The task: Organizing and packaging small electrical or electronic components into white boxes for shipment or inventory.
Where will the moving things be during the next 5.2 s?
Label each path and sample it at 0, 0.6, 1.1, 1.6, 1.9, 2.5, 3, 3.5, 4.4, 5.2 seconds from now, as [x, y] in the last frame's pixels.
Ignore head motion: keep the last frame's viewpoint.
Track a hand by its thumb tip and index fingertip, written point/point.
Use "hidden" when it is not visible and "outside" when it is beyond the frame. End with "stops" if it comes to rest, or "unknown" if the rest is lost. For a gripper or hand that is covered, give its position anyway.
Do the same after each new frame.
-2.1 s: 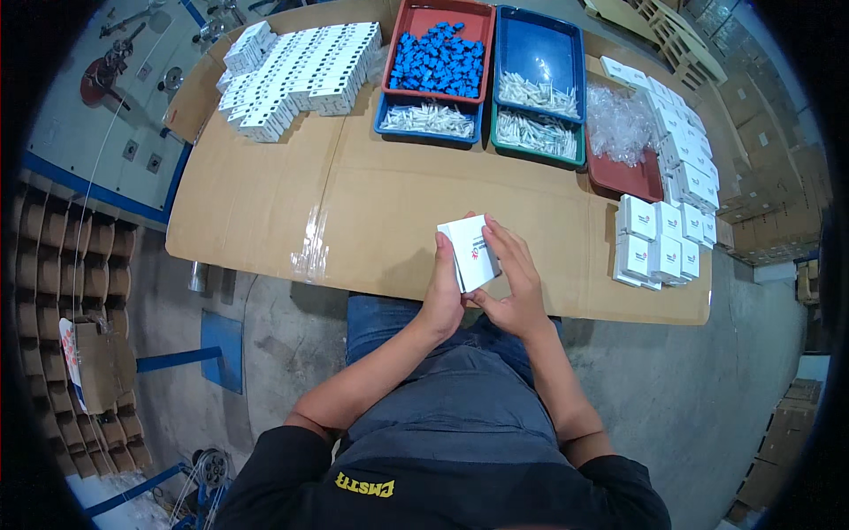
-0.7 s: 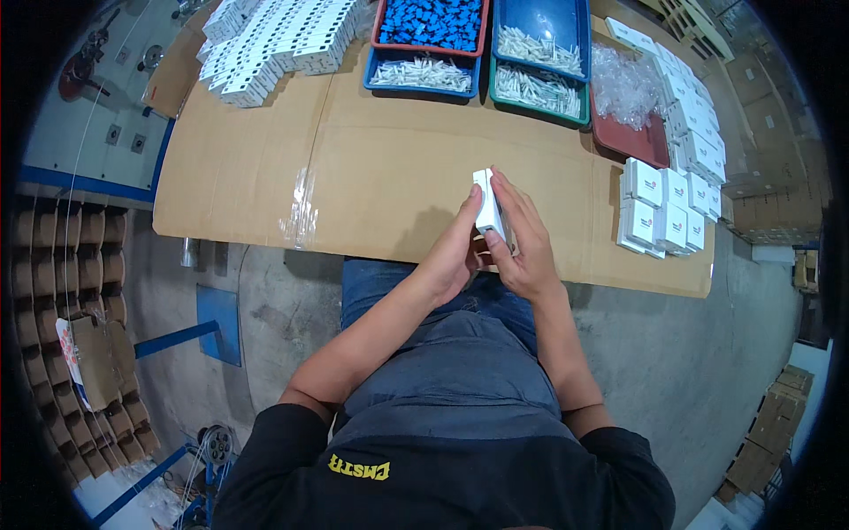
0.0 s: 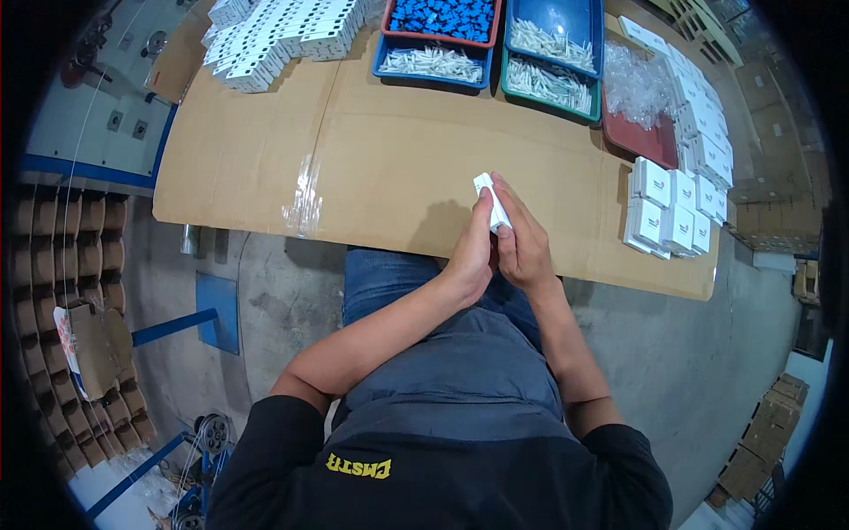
small white cardboard box: [492, 203] [486, 197] [504, 192] [512, 202] [497, 200] [477, 197] [471, 203] [485, 200] [483, 196] [475, 200]
left hand: [482, 189]/[509, 198] [472, 185]/[496, 185] [517, 233]/[486, 158] [522, 253]/[489, 165] [514, 233]/[481, 160] [452, 175]/[490, 183] [454, 186]/[485, 188] [471, 189]/[478, 173] [475, 185]/[481, 162] [468, 188]/[469, 171]
right hand: [500, 223]/[497, 184] [503, 219]/[498, 177] [513, 213]/[513, 160] [532, 232]/[517, 173] [532, 218]/[511, 167] [474, 223]/[484, 181] [479, 222]/[478, 190] [512, 202]/[509, 169] [469, 249]/[498, 174] [494, 222]/[493, 184]

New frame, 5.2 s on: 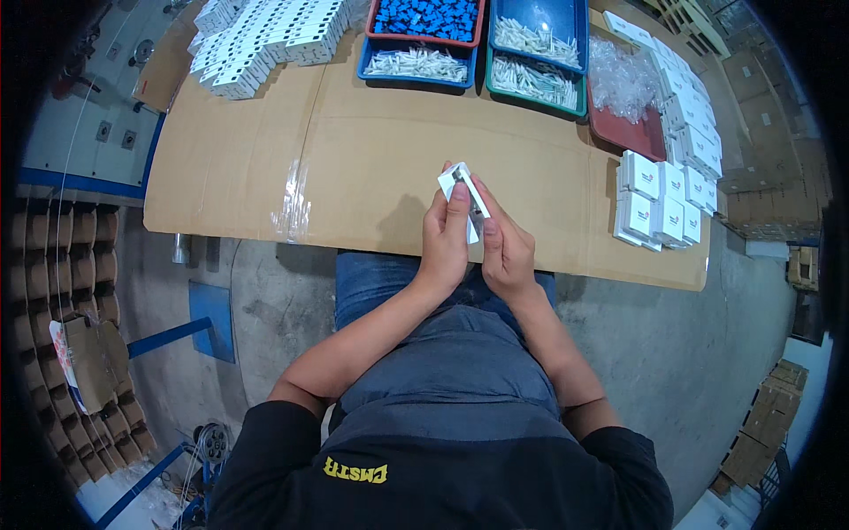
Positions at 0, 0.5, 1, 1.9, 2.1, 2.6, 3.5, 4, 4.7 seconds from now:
small white cardboard box: [464, 199] [470, 202] [481, 200] [500, 241] [505, 245] [499, 232] [475, 215] stops
left hand: [457, 187]/[458, 170] [465, 186]/[464, 173] [490, 235]/[469, 162] [485, 272]/[508, 206] [487, 275]/[513, 212] [500, 265]/[500, 199] [468, 203]/[475, 193] [468, 204]/[473, 193] [472, 208]/[474, 185]
right hand: [484, 220]/[481, 183] [493, 209]/[484, 179] [495, 226]/[497, 176] [512, 258]/[509, 200] [518, 255]/[512, 211] [531, 245]/[525, 205] [494, 222]/[491, 198] stops

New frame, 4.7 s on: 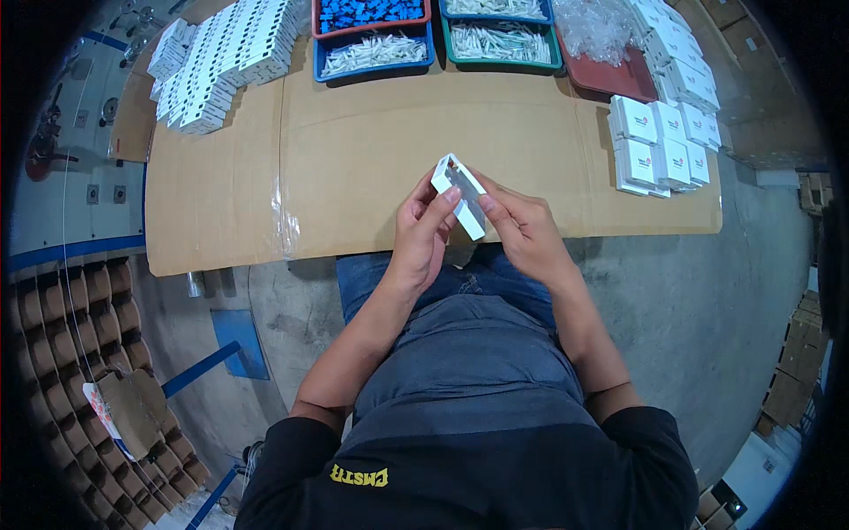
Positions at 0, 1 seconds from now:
small white cardboard box: [460, 195] [440, 203]
left hand: [453, 191]/[453, 165] [425, 186]/[470, 182]
right hand: [483, 201]/[472, 172] [470, 225]/[452, 191]

